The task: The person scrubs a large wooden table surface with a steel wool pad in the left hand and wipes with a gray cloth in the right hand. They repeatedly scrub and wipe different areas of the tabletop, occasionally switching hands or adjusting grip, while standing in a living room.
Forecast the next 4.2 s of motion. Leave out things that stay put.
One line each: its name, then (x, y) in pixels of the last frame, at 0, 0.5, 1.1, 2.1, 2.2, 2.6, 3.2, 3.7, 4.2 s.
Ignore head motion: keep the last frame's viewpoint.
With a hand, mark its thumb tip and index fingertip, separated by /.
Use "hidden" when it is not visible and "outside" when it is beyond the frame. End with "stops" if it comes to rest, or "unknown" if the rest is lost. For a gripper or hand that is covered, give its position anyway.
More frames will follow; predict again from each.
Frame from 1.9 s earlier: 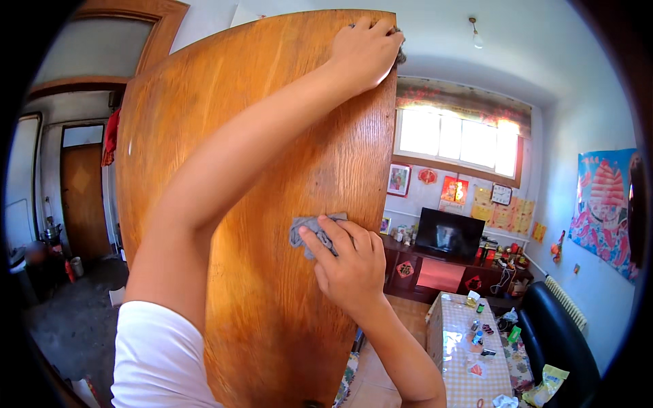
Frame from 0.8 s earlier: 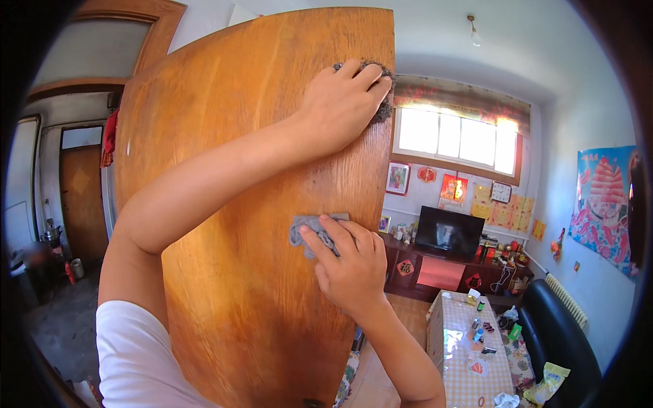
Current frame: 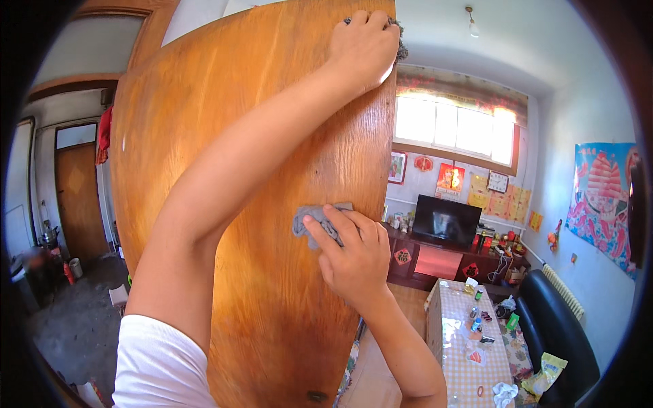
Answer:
steel wool pad: (391, 41) (383, 87) (387, 112) (283, 283) (282, 283) (340, 204) (383, 117) (387, 105) (374, 167)
gray cloth: (318, 223) (326, 225) (343, 243) (406, 81) (394, 128) (351, 302) (344, 302) stops
left hand: (381, 48)/(389, 33) (368, 95)/(393, 77) (385, 138)/(405, 120) (278, 297)/(295, 276) (276, 298)/(292, 276) (325, 220)/(351, 193) (368, 112)/(390, 97) (384, 101)/(391, 91) (363, 171)/(377, 159)
right hand: (327, 246)/(312, 221) (339, 249)/(320, 224) (357, 265)/(335, 238) (419, 72)/(394, 51) (407, 125)/(384, 102) (356, 313)/(341, 298) (349, 313)/(336, 300) (351, 314)/(336, 302) (346, 313)/(332, 302)

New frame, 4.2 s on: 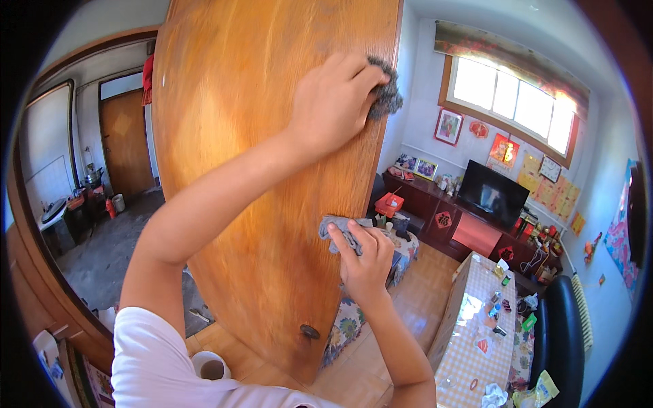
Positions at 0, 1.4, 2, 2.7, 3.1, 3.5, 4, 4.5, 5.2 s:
steel wool pad: (381, 90) (379, 136) (331, 137) (322, 159) (318, 169) (350, 176) (356, 165) (359, 133) (350, 196)
gray cloth: (342, 234) (346, 231) (359, 195) (364, 192) (385, 77) (344, 242) stops
left hand: (370, 94)/(383, 81) (367, 134)/(378, 127) (329, 140)/(332, 126) (319, 165)/(321, 147) (315, 173)/(317, 156) (345, 182)/(352, 168) (349, 170)/(362, 163) (354, 143)/(363, 133) (345, 203)/(355, 197)
right hand: (347, 246)/(331, 229) (350, 244)/(335, 224) (372, 210)/(350, 186) (380, 205)/(357, 185) (402, 95)/(376, 66) (350, 258)/(335, 238) stops

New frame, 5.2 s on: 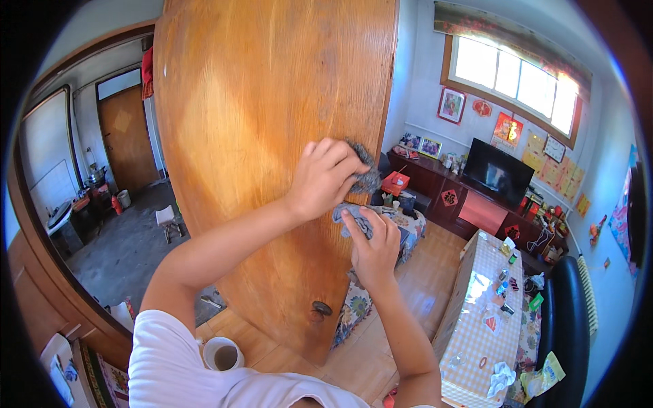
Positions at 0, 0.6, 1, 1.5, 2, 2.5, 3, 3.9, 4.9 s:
steel wool pad: (358, 169) (369, 130) (351, 176) (351, 167) (322, 166) (278, 260) (272, 274) (337, 177) (372, 130)
gray cloth: (352, 219) (357, 220) (355, 222) (358, 223) (390, 58) (391, 125) (384, 163) (366, 216) (351, 208)
left hand: (354, 177)/(363, 170) (362, 133)/(371, 126) (345, 183)/(359, 181) (345, 170)/(355, 167) (323, 170)/(323, 157) (284, 253)/(284, 246) (269, 266)/(273, 260) (333, 193)/(344, 172) (366, 131)/(370, 122)
right hand: (358, 233)/(345, 214) (364, 238)/(351, 217) (364, 237)/(348, 216) (366, 237)/(352, 218) (411, 73)/(386, 53) (413, 137)/(388, 111) (397, 179)/(375, 152) (368, 226)/(354, 203) (354, 222)/(343, 205)

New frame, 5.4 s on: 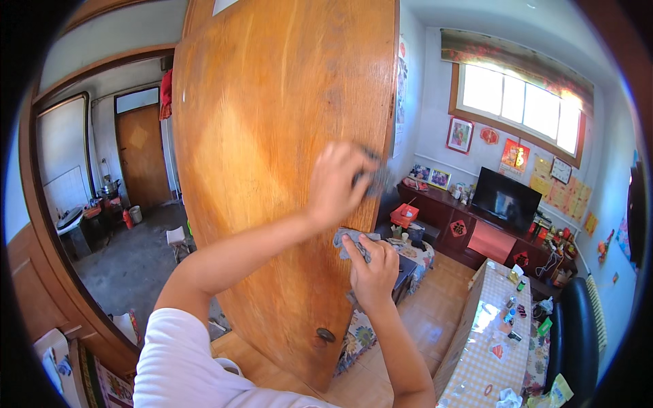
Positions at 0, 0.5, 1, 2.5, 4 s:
steel wool pad: (371, 173) (377, 153) (373, 153) (352, 31) outside
left hand: (364, 173)/(370, 167) (370, 152)/(371, 146) (367, 158)/(367, 151) (344, 33)/(338, 27) outside

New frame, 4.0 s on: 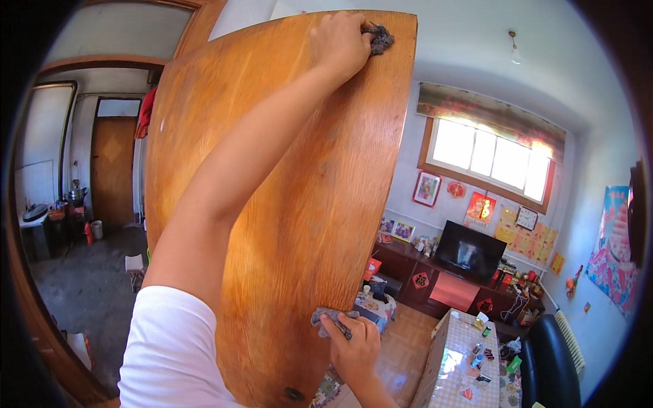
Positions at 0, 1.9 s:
steel wool pad: (377, 40) (403, 92)
left hand: (368, 37)/(368, 32) (397, 89)/(400, 84)

